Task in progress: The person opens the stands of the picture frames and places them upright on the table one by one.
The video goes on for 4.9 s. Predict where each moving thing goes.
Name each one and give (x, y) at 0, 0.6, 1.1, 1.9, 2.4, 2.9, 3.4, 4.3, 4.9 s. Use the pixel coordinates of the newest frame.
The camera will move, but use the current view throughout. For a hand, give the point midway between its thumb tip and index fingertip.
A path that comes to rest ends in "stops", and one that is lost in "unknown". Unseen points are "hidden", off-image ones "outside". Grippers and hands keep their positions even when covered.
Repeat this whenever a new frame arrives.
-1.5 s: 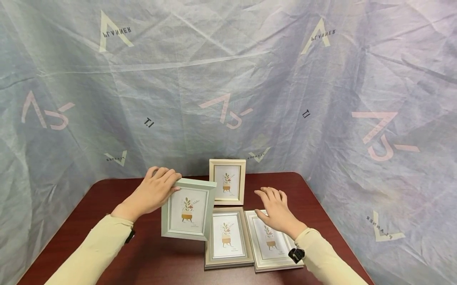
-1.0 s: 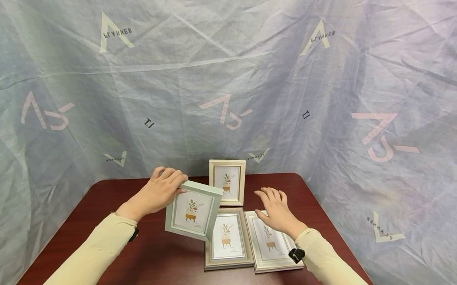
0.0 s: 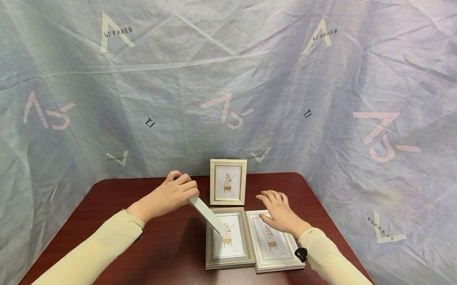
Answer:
mint green picture frame: (205, 213) (214, 218) (218, 219) (224, 225) (227, 227) stops
left hand: (193, 200) (196, 201) (197, 203) (204, 205) (208, 207) (209, 207) (209, 209) (209, 211) (212, 212)
right hand: (259, 206) (259, 208) (259, 208) (243, 207) (235, 206) (233, 208) (236, 206) stops

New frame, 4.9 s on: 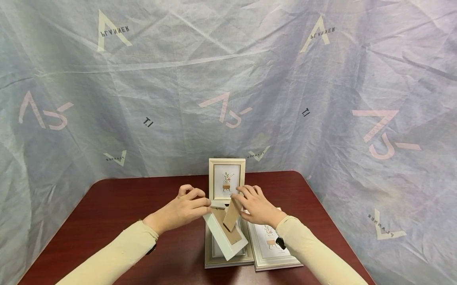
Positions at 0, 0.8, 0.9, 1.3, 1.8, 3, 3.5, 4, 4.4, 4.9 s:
mint green picture frame: (225, 230) (221, 230) (221, 230) (219, 228) (211, 224) (203, 207) (203, 207) (200, 208) (191, 208) (171, 211)
left hand: (210, 211) (206, 211) (205, 211) (203, 209) (203, 204) (191, 183) (190, 183) (187, 183) (176, 184) (154, 188)
right hand: (237, 205) (244, 203) (247, 203) (254, 204) (254, 206) (243, 222) (231, 231) (227, 230) (218, 228) (200, 230)

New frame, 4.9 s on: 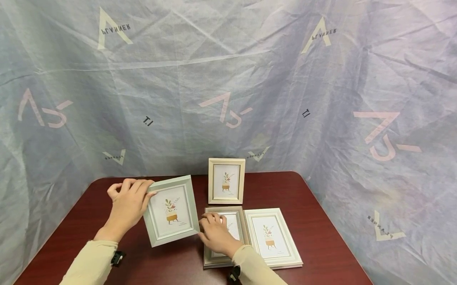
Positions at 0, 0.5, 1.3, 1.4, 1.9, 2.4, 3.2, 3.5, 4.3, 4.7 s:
mint green picture frame: (171, 211) (152, 222) (138, 241) stops
left hand: (154, 187) (133, 199) (113, 223) (114, 224) (116, 224) (117, 224) (130, 218) (144, 213) (183, 209) (204, 214)
right hand: (199, 230) (183, 242) (169, 262) (169, 263) (170, 264) (170, 263) (175, 254) (189, 240) (225, 227) (238, 229)

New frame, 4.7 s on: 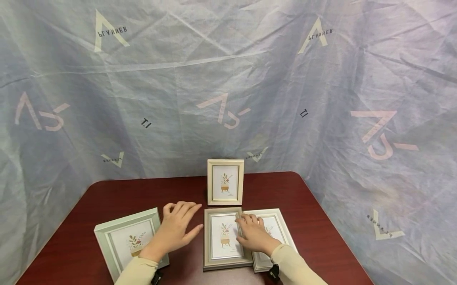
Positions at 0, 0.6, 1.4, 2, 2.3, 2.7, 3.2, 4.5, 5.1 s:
left hand: (202, 215) (213, 222) (215, 224) (215, 230) (215, 230) (214, 229) (214, 224) (209, 210) (209, 209)
right hand: (237, 230) (241, 229) (231, 215) (231, 214) (231, 213) (232, 212) (233, 207) stops

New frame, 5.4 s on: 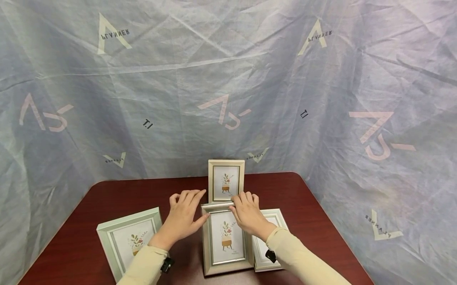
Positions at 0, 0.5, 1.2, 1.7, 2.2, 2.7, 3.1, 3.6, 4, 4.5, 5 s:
silver-taupe picture frame: (227, 237) (228, 225) (235, 224) (237, 217) (237, 217) (236, 213) (237, 206) (236, 199) (238, 199) (237, 201) (230, 204)
left hand: (208, 203) (201, 193) (199, 194) (198, 197) (200, 199) (201, 200) unknown
right hand: (232, 204) (234, 195) (236, 194) (238, 198) (244, 202) (247, 197) (251, 197) (256, 192) (257, 190) (257, 191) (251, 195)

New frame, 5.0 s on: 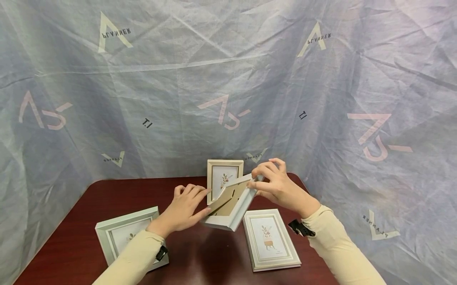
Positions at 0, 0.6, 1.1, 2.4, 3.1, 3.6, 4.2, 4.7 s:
silver-taupe picture frame: (231, 203) (231, 206) (231, 207) (231, 210) (233, 207) (241, 203) (246, 201) (245, 204)
left hand: (211, 200) (216, 210) (214, 210) (210, 208) (207, 200) (196, 194) (189, 193) (195, 196)
right hand: (251, 195) (249, 196) (249, 197) (249, 200) (250, 197) (253, 190) (257, 187) (253, 182)

